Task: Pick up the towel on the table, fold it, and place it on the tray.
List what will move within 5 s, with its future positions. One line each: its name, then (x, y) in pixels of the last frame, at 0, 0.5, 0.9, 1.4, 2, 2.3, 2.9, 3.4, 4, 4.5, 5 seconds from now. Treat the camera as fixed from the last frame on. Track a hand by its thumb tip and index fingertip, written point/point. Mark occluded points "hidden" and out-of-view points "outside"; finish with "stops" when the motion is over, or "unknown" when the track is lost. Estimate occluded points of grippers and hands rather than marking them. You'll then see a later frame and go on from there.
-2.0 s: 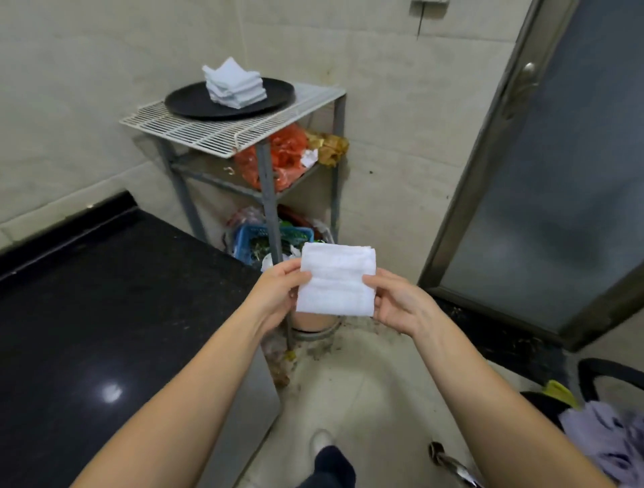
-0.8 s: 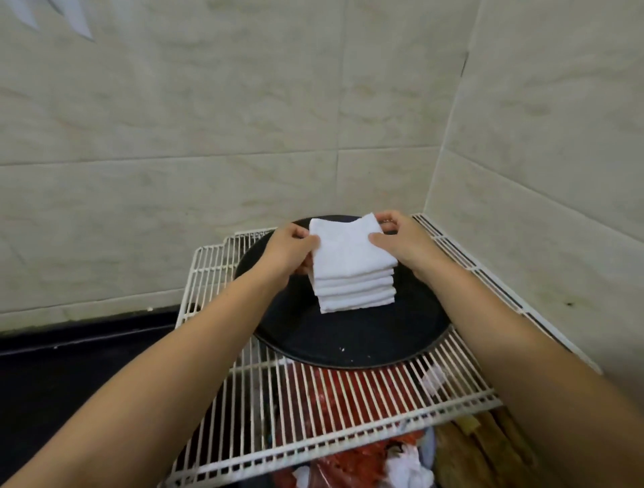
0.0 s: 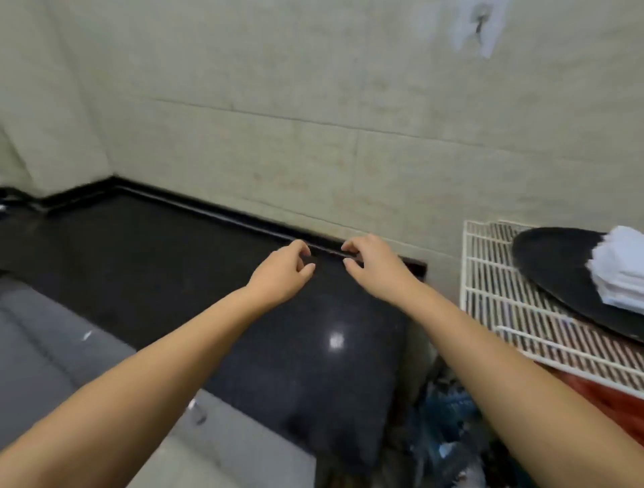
left hand: (313, 262)/(308, 255) (4, 400)/(7, 393) outside outside outside outside outside outside outside outside outside
right hand: (344, 260)/(343, 248) (73, 376)/(79, 369) outside outside outside outside outside outside outside outside outside

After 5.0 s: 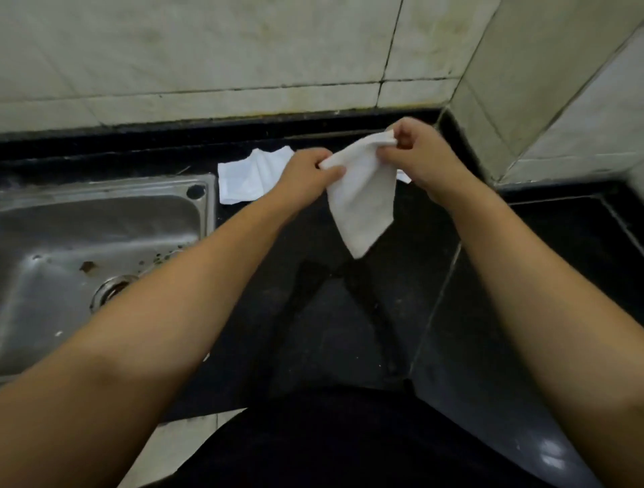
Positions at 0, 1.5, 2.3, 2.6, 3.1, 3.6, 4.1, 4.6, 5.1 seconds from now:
white towel: (361, 193) (346, 272) outside outside hidden hidden hidden hidden hidden
left hand: (343, 169)/(343, 169) (328, 260)/(319, 256) outside outside unknown
right hand: (376, 151)/(380, 147) (366, 265)/(374, 261) outside outside unknown

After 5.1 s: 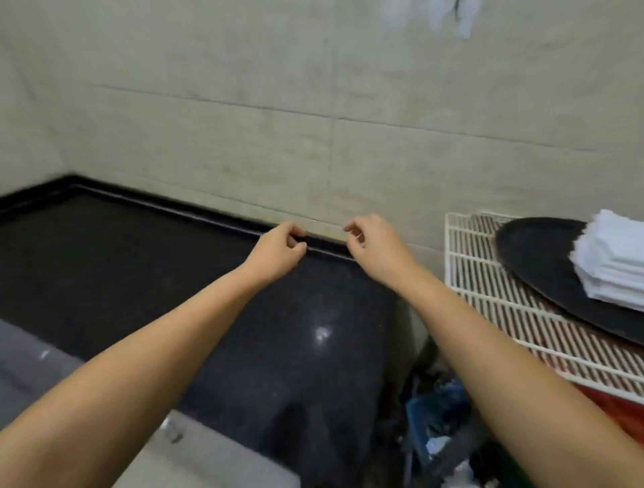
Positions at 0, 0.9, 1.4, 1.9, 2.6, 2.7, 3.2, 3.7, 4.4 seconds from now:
left hand: (303, 243)/(305, 237) outside outside outside outside outside outside outside outside
right hand: (349, 235)/(344, 230) outside outside outside outside outside outside outside outside

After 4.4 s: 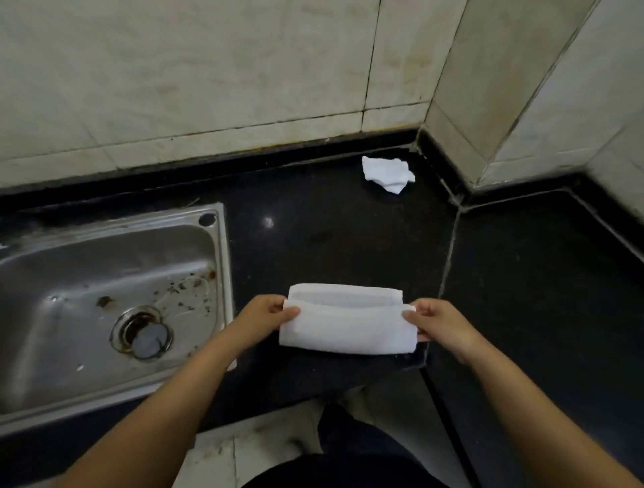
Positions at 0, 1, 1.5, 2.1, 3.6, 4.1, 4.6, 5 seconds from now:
white towel: (348, 320) (342, 314) (322, 222) (329, 275) outside hidden hidden hidden
left hand: (298, 309)/(289, 321) (298, 311)/(286, 300) (305, 241)/(308, 241) (306, 258)/(301, 266) outside unknown
right hand: (403, 313)/(401, 320) (302, 285)/(301, 282) (350, 226)/(344, 227) (350, 256)/(348, 254) unknown

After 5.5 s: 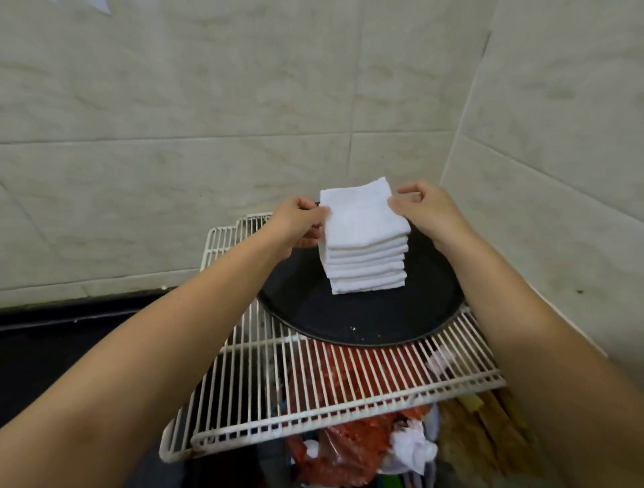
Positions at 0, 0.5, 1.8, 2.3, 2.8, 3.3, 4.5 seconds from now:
white towel: (362, 214) (331, 244) hidden hidden hidden hidden hidden
left hand: (328, 208)/(317, 212) outside unknown
right hand: (387, 199)/(392, 191) (72, 312)/(85, 294) unknown

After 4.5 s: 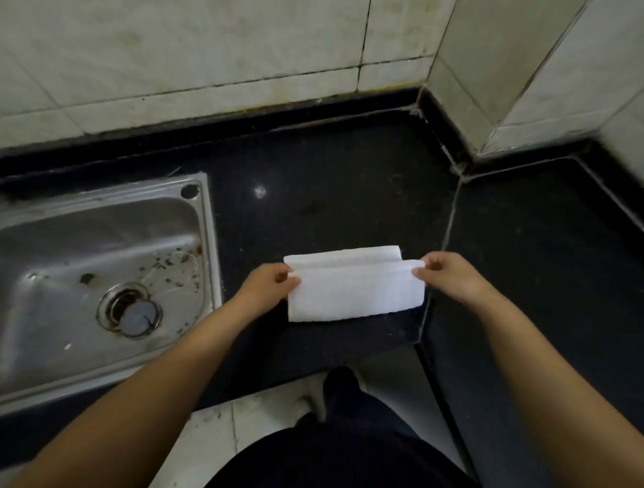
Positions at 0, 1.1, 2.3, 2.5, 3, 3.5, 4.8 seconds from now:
white towel: (354, 285) (352, 220) (340, 255) (337, 255) (455, 364) hidden hidden
left hand: (296, 278)/(294, 287) (308, 197)/(306, 207) (314, 235)/(299, 236) (319, 248)/(307, 245) (430, 338)/(433, 309) unknown
right hand: (413, 270)/(415, 277) (348, 174)/(342, 171) (361, 237)/(376, 229) (359, 247)/(368, 242) (476, 378)/(473, 358) unknown

